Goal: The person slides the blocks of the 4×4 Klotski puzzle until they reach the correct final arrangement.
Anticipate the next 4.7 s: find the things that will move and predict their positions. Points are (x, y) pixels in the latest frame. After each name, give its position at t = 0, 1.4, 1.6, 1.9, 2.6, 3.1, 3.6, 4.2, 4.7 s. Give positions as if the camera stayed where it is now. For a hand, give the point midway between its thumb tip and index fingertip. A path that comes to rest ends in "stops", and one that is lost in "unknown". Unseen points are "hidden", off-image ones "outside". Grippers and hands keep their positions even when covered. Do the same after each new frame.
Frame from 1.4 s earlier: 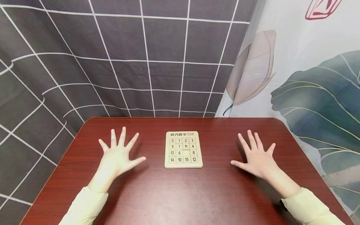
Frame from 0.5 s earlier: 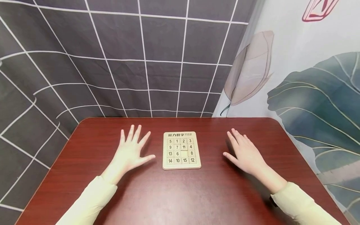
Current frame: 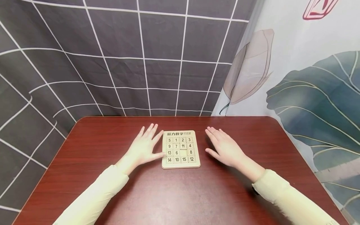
left hand: (166, 143) (170, 149) stops
right hand: (209, 140) (188, 158) (189, 161) (188, 160) (184, 155) (188, 154) (183, 162) (182, 155) (184, 169)

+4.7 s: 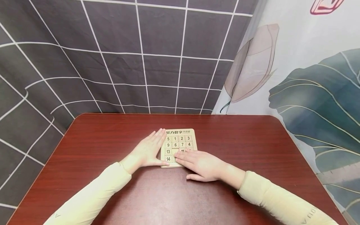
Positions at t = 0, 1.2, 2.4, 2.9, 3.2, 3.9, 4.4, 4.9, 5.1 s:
wooden number tile 15: hidden (183, 158) (176, 159) stops
wooden number tile 12: hidden hidden (191, 158) (184, 158) stops
wooden number tile 8: hidden (190, 151) (190, 151) (190, 151) (190, 151) (191, 157) stops
right hand: (183, 168) (190, 168) (198, 168) (191, 168) (195, 162) (197, 168) (195, 155) (196, 162) (196, 162)

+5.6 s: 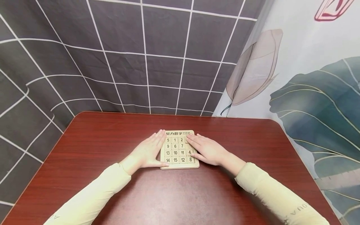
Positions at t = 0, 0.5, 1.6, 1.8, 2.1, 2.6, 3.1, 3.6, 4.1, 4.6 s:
right hand: (190, 147) (192, 155) (191, 148) (190, 147) (182, 147) (185, 147) (182, 147) (173, 148) unknown

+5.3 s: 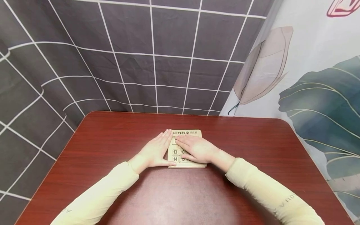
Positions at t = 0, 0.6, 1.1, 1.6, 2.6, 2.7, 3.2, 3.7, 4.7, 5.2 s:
wooden number tile 15: (183, 159) (183, 159) (183, 159) (183, 159) (183, 159) (183, 159) (182, 159) (176, 159) stops
wooden number tile 14: (175, 159) (175, 159) (175, 159) (175, 159) (175, 152) stops
right hand: (181, 149) (182, 158) (181, 158) (182, 162) (183, 159) (185, 162) (189, 168) (184, 169) (192, 169) (196, 170)

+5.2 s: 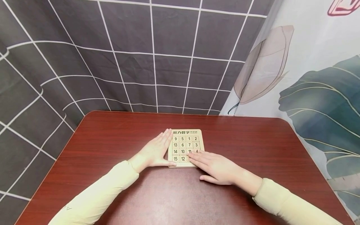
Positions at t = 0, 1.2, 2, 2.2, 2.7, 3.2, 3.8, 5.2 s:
wooden number tile 4: (197, 151) (197, 152) (199, 159) stops
right hand: (197, 169) (202, 163) (205, 170) (205, 166) (203, 154) (204, 161) (200, 147) (194, 148)

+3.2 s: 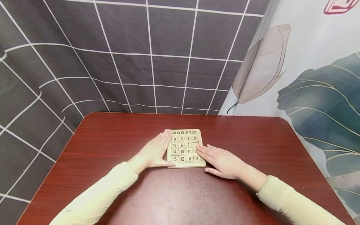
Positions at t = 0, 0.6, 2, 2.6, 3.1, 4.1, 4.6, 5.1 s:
right hand: (203, 161) (199, 147) (193, 148) (199, 147) (187, 147) (185, 147) (181, 147) (186, 147)

